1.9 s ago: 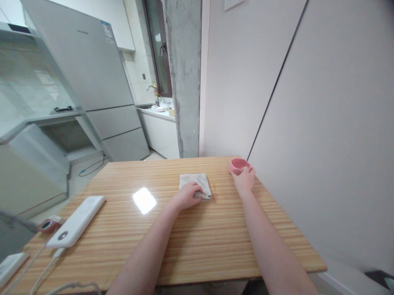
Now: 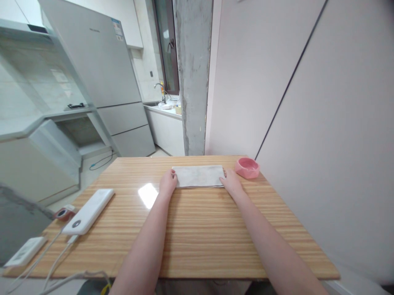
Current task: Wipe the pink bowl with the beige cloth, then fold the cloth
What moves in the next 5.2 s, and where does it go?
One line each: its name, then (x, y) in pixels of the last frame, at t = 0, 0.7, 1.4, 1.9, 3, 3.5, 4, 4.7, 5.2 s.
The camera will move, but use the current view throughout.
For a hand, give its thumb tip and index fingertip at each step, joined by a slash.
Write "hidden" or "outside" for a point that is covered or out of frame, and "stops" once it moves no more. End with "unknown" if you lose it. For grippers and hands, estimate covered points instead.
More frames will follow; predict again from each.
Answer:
beige cloth: (198, 176) (196, 176) (195, 182) (195, 181) (271, 204) stops
right hand: (222, 178)/(222, 171) (218, 180)/(217, 179) (210, 181)/(205, 180) (194, 187)/(194, 186) (197, 175)/(194, 171) (197, 178)/(191, 179) (196, 178)/(191, 180) (196, 177)/(192, 181) (225, 168)/(229, 159)

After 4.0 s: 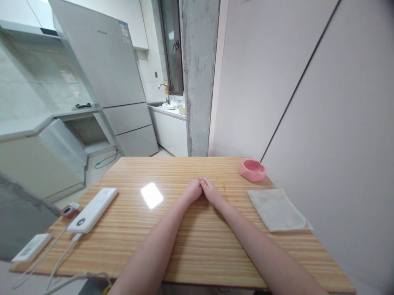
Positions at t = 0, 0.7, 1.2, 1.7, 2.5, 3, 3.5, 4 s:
pink bowl: (253, 170) (253, 170) (253, 170) (238, 164) (144, 169) (138, 174) stops
beige cloth: (277, 209) (277, 209) (277, 209) (277, 209) (277, 209) (277, 209) (212, 204) (150, 200)
left hand: (202, 185)/(207, 186) (202, 185)/(207, 186) (197, 185)/(199, 189) (197, 182)/(203, 180) (155, 172)/(147, 172) (150, 175)/(137, 170) (201, 189)/(203, 182) (137, 192)/(137, 181)
right hand: (200, 179)/(194, 181) (200, 178)/(195, 182) (230, 170)/(234, 160) (232, 171)/(235, 169) (214, 178)/(214, 166) (232, 179)/(230, 173) unknown

